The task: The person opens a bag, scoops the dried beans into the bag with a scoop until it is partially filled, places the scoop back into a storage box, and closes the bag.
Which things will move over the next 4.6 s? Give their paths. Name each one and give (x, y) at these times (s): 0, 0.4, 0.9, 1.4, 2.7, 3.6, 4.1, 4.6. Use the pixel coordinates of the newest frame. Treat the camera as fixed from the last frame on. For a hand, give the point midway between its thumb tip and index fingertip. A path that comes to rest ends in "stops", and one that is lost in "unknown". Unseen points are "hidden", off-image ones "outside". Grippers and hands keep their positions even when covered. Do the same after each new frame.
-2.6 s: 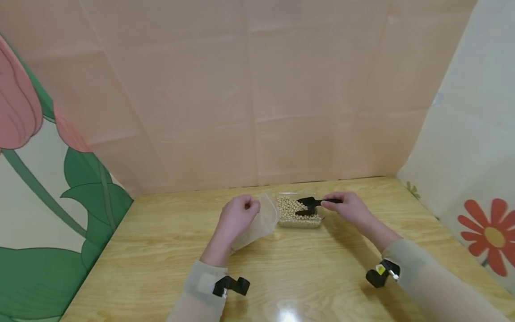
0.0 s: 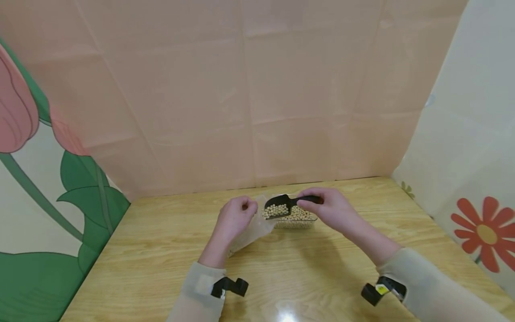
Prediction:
black plastic scoop: (284, 204) (283, 205) (291, 196) (310, 196) (299, 211) (297, 210) (298, 208) (300, 205)
right hand: (306, 201) (303, 202) (316, 193) (328, 194) (315, 210) (316, 210) (321, 209) (325, 208)

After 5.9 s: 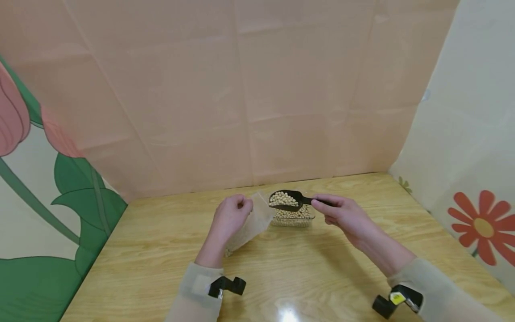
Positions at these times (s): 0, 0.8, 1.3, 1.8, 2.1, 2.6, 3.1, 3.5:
black plastic scoop: (292, 199) (281, 203) (280, 202) (279, 203) (283, 198) (306, 187) (311, 192) (312, 196)
right hand: (321, 200) (306, 200) (302, 200) (300, 201) (306, 197) (327, 186) (328, 188) (327, 192)

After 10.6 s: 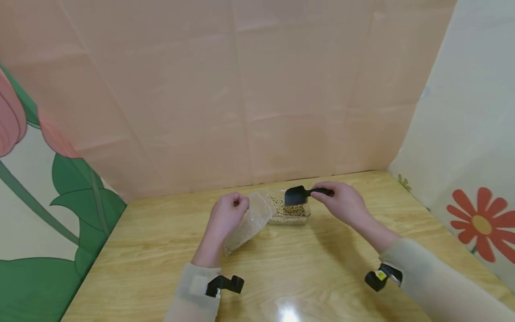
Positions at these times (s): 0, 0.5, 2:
black plastic scoop: (302, 194) (302, 199) (295, 205)
right hand: (321, 192) (320, 196) (312, 201)

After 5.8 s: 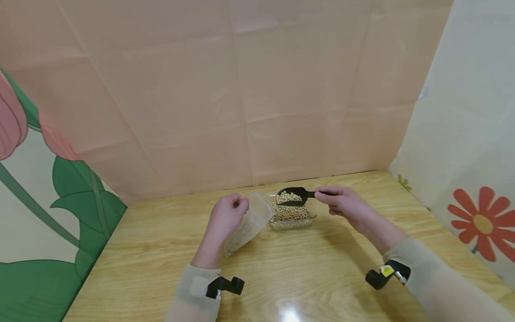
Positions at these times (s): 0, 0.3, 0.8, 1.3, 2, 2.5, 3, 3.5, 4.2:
black plastic scoop: (298, 196) (295, 194) (286, 196) (280, 198) (279, 199) (288, 190) (305, 191) (307, 196) (303, 201)
right hand: (323, 193) (322, 191) (313, 192) (305, 193) (300, 194) (310, 187) (323, 187) (323, 191) (319, 194)

